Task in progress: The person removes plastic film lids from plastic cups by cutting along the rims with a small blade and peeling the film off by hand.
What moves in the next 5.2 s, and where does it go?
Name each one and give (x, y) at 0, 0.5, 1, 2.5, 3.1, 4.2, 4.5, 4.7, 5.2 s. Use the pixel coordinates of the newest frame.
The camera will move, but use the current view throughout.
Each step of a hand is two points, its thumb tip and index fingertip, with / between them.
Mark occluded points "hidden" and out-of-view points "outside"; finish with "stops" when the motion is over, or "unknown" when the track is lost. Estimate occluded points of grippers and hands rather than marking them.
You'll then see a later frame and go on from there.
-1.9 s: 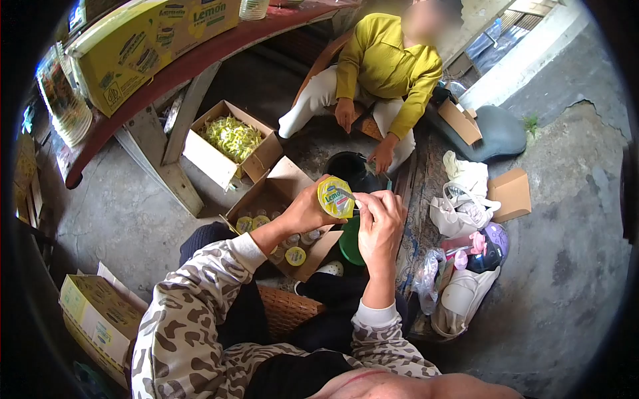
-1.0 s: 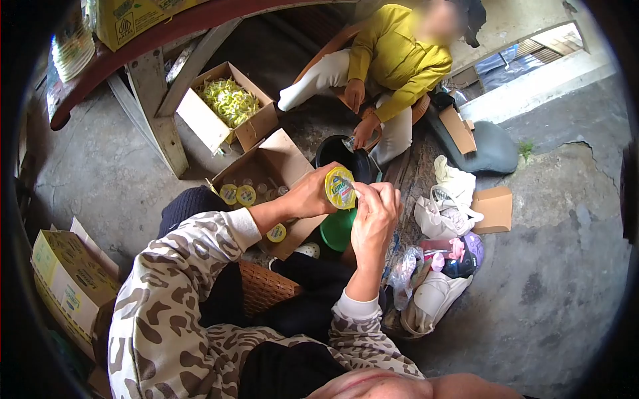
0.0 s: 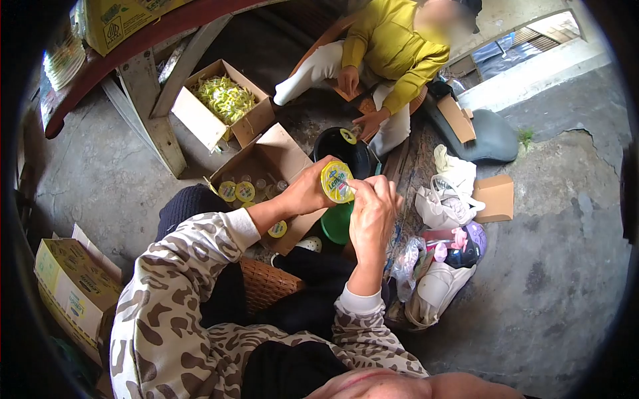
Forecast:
clear plastic lemon drink cup: (335, 183) (333, 177) (333, 179) (333, 186) (334, 185) (327, 168) (329, 160) (329, 163) (323, 167)
small metal blade: (344, 183) (351, 185) (346, 184) (345, 185) (350, 185) (384, 187) (391, 188) (395, 188) (404, 192)
yellow plastic film lid: (338, 182) (335, 175) (335, 178) (335, 185) (336, 183) (329, 165) (333, 156) (338, 155) (330, 162)
left hand: (343, 203)/(342, 168) (341, 197)/(341, 164) (336, 205)/(344, 172) (336, 210)/(346, 179) (338, 209)/(346, 178) (333, 190)/(337, 165) (336, 175)/(337, 160) (341, 172)/(340, 162) (338, 177)/(322, 147)
right hand: (356, 192)/(352, 182) (369, 195)/(365, 187) (362, 196)/(355, 186) (363, 192)/(355, 184) (369, 191)/(364, 185) (393, 196)/(393, 192) (398, 196)/(398, 194) (401, 197)/(401, 195) (408, 201)/(410, 198)

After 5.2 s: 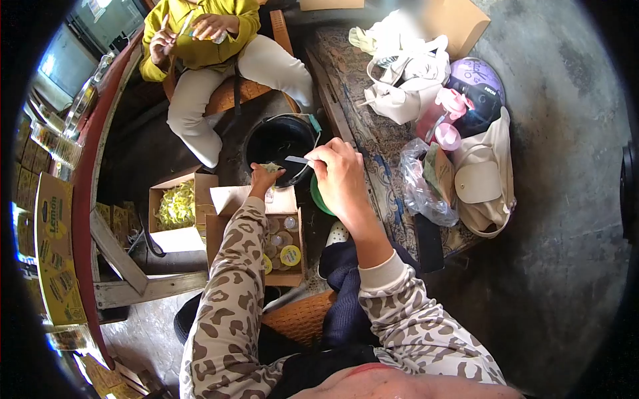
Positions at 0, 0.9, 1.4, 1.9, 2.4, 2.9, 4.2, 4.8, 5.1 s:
clear plastic lemon drink cup: (269, 178) (269, 177) (276, 170) (277, 170) (271, 166) (243, 177) (175, 234) (173, 227) (173, 224)
small metal blade: (297, 160) (290, 161) (291, 162) (292, 159) (292, 160) (286, 165) (286, 249) (284, 249) (290, 248)
yellow plastic film lid: (270, 168) (272, 171) hidden hidden hidden (247, 166) (166, 221) (165, 214) (166, 214)
left hand: (286, 171)/(252, 164) (283, 178)/(258, 168) (282, 177)/(260, 160) (278, 182)/(268, 166) (271, 178)/(259, 161) (245, 192)/(235, 174) (190, 252)/(180, 229) (189, 246)/(176, 225) (191, 247)/(176, 224)
right hand: (315, 160)/(311, 157) (308, 162)/(306, 160) (310, 161)/(307, 160) (312, 160)/(308, 158) (312, 159)/(308, 158) (305, 166)/(302, 165) (288, 245)/(286, 246) (281, 255)/(287, 255) (287, 252)/(292, 248)

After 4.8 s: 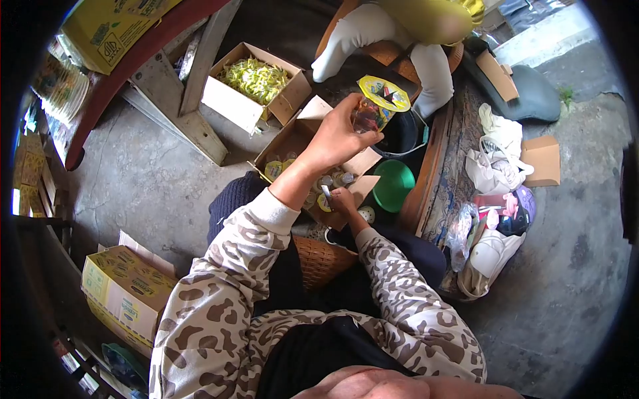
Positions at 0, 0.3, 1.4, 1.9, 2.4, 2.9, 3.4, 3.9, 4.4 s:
clear plastic lemon drink cup: (376, 108) (380, 107) (386, 161) (382, 174) (389, 176) (393, 172) (392, 167) (383, 173) (381, 179)
small metal blade: (326, 193) (328, 195) (349, 213) stops
yellow plastic film lid: (384, 94) (387, 96) (390, 159) (386, 173) (394, 178) (397, 171) (395, 167) (386, 172) (384, 179)
left hand: (381, 136)/(372, 108) (382, 137)/(373, 107) (387, 184)/(390, 148) (393, 204)/(395, 169) (391, 196)/(394, 166) (399, 185)/(394, 162) (397, 185)/(397, 154) (390, 201)/(389, 158) (380, 205)/(382, 176)
right hand: (325, 196)/(328, 199) (327, 197)/(332, 197) (395, 161)/(402, 146) (393, 166)/(395, 157) (400, 156)/(399, 156) (406, 147)/(404, 150) (401, 146)/(401, 145) (391, 163)/(400, 157) (391, 171)/(397, 165)

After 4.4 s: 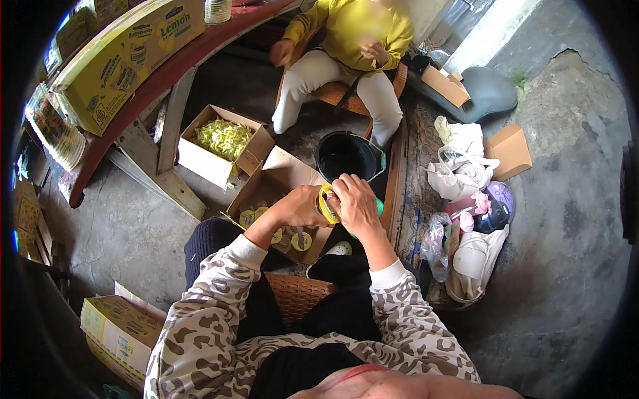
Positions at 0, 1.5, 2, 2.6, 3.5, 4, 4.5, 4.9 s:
clear plastic lemon drink cup: (326, 204) (334, 197) (328, 198) (329, 205) (340, 198) (328, 191) (330, 202) (326, 209)
yellow plastic film lid: (327, 203) (336, 196) (330, 197) (330, 205) (344, 198) (330, 190) (331, 202) (328, 209)
left hand: (329, 227)/(327, 202) (337, 213)/(329, 182) (338, 210)/(329, 179) (336, 220)/(328, 195) (345, 208)/(337, 189) (335, 206)/(320, 174) (335, 210)/(330, 184) (335, 227)/(325, 198)
right hand: (331, 196)/(335, 189) (382, 165)/(374, 161) (335, 187)/(346, 185) (333, 195)/(338, 189) (360, 170)/(360, 175) (374, 171)/(363, 167) (331, 193)/(343, 189) (328, 201)/(332, 193)

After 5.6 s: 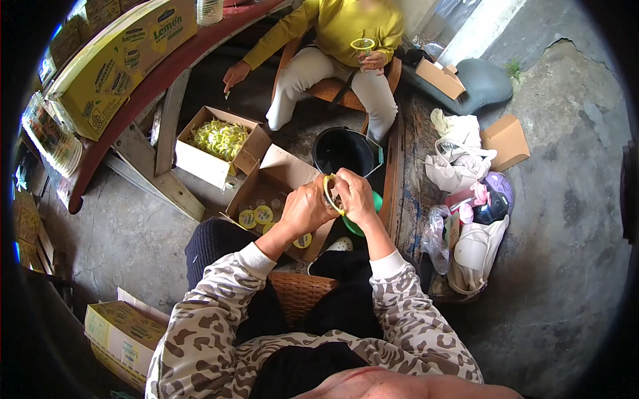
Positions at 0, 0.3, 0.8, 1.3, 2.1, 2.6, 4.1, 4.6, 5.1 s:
clear plastic lemon drink cup: (332, 196) (339, 191) (329, 191) (332, 196) (338, 190) (308, 173) (225, 134) (236, 136) (266, 136)
yellow plastic film lid: (334, 195) (350, 176) (340, 175) (343, 180) (350, 171) (388, 170) (236, 150) hidden hidden
left hand: (340, 207)/(326, 186) (342, 206)/(331, 178) (339, 208)/(327, 176) (341, 215)/(329, 178) (343, 203)/(332, 186) (322, 186)/(311, 163) (241, 131)/(222, 118) (250, 139)/(233, 125) (281, 141)/(263, 127)
right hand: (337, 179)/(340, 183) (362, 162)/(363, 171) (347, 170)/(340, 170) (336, 182)/(338, 177) (339, 167)/(338, 170) (391, 160)/(384, 158) (233, 135)/(232, 139) (233, 140)/(232, 140) (300, 150)/(295, 149)

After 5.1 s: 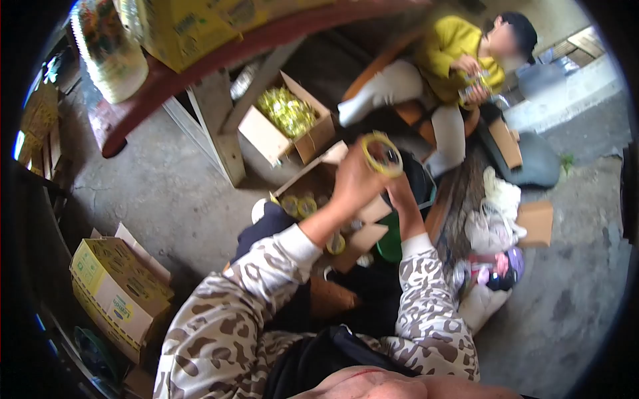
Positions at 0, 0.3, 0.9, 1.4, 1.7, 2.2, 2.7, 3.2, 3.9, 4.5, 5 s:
clear plastic lemon drink cup: (380, 156) (371, 171) (398, 186) (418, 230) (414, 240) (402, 200) (396, 180) (408, 181) (394, 167) (397, 187) (398, 199)
small metal blade: (334, 240) (334, 240) (334, 240) (334, 240) (334, 240) (334, 240) (334, 240) (338, 230) (410, 201) (440, 207) (417, 212)
left hand: (395, 169)/(379, 145) (393, 159)/(388, 152) (389, 161)/(414, 173) (418, 217)/(428, 228) (417, 229)/(424, 234) (411, 190)/(416, 180) (415, 186)/(409, 170) (418, 205)/(415, 176) (405, 187)/(395, 159) (403, 204)/(403, 178) (400, 214)/(399, 194)
right hand: (380, 167)/(375, 163) (366, 220)/(363, 218) (398, 211)/(396, 205) (409, 227)/(400, 220) (400, 233)/(394, 225) (363, 221)/(365, 220) (340, 236)/(343, 235) (336, 233)/(340, 232) (403, 214)/(405, 208) (433, 217)/(440, 214) (419, 222)/(421, 217)

